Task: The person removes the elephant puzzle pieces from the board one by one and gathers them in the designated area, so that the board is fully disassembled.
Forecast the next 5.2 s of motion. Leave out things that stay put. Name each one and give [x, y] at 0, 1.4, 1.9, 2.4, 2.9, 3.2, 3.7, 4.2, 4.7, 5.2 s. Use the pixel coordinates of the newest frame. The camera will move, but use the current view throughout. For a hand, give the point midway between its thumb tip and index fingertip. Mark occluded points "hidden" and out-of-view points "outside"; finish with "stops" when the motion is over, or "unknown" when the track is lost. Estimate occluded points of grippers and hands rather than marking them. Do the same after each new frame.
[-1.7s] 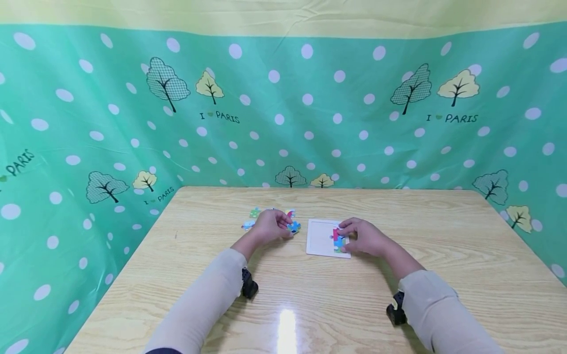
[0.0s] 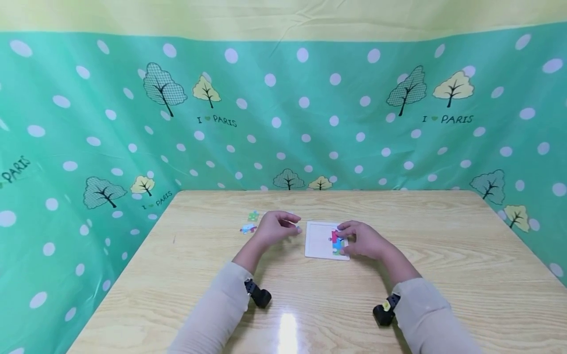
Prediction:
left hand: [297, 227] [312, 229] [323, 232] [327, 233] [331, 236] [331, 237] [332, 237] [332, 236] [333, 231] [331, 228]

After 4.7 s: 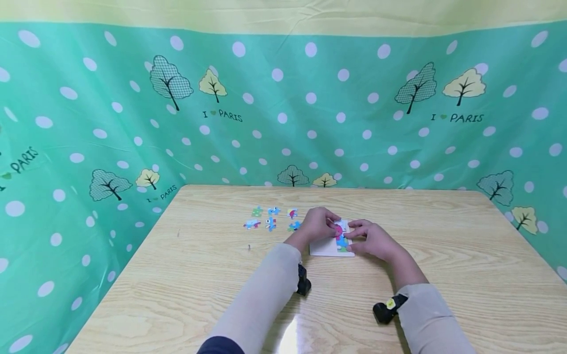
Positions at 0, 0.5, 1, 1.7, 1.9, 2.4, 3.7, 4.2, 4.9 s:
white and pink corner puzzle piece: [340, 227] [339, 226] [331, 220] [321, 220] [317, 220] [308, 221] [268, 228] [255, 233] [247, 241]
left hand: [337, 228] [335, 226] [329, 222] [318, 221] [314, 222] [303, 223] [263, 230] [249, 235] [242, 242]

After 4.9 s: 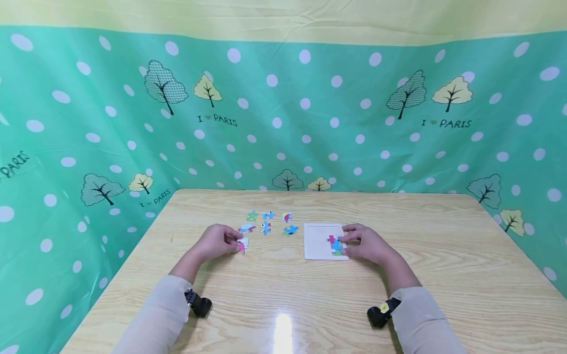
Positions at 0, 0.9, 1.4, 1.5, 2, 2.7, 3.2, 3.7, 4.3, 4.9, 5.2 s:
left hand: [236, 246] [247, 241] [259, 238] [261, 236] [272, 236] [294, 235] [312, 234] [324, 234] [331, 242] stops

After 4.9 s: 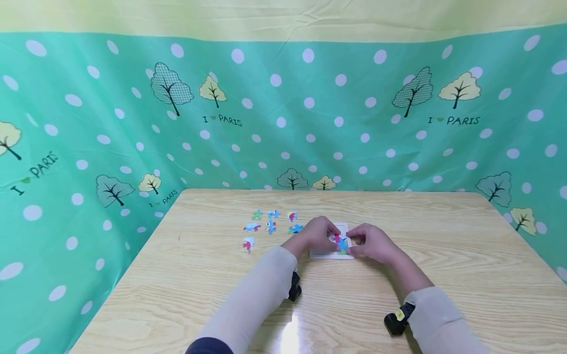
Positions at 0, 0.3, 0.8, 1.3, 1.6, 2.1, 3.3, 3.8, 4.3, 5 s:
pink, blue and white edge puzzle piece: [340, 239] [340, 239] [341, 238] [341, 238] [341, 238] [339, 236] [319, 222] [307, 224] [291, 229] [274, 239]
left hand: [338, 244] [338, 244] [338, 244] [336, 241] [336, 240] [334, 238] [315, 225] [304, 226] [287, 233] [268, 241]

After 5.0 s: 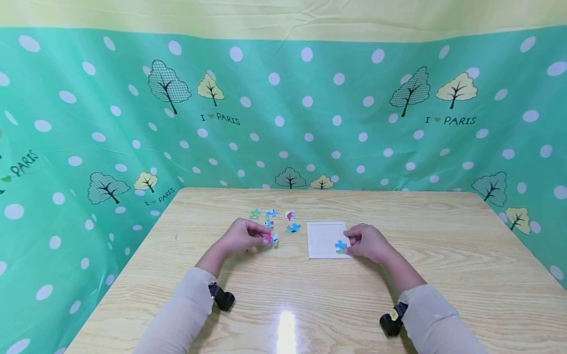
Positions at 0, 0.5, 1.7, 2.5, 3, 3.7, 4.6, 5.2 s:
left hand: [265, 240] [263, 244] [279, 241] [301, 241] [316, 243] [331, 246] [339, 248] [339, 249]

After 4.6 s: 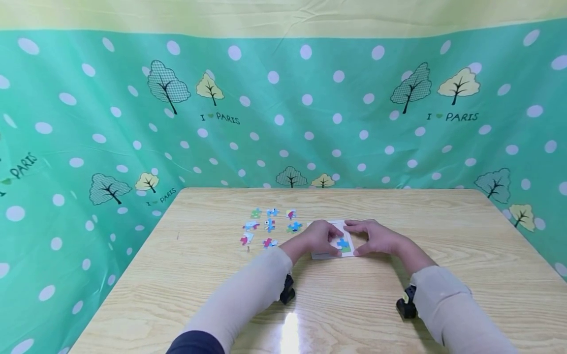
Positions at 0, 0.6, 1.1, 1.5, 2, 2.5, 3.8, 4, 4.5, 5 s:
blue and green corner puzzle piece: [344, 245] [344, 245] [344, 245] [343, 244] [339, 242] [323, 233] [298, 238] [295, 239] stops
left hand: [341, 247] [341, 248] [342, 249] [340, 246] [337, 243] [320, 232] [293, 239] [292, 240] [288, 244] [293, 244]

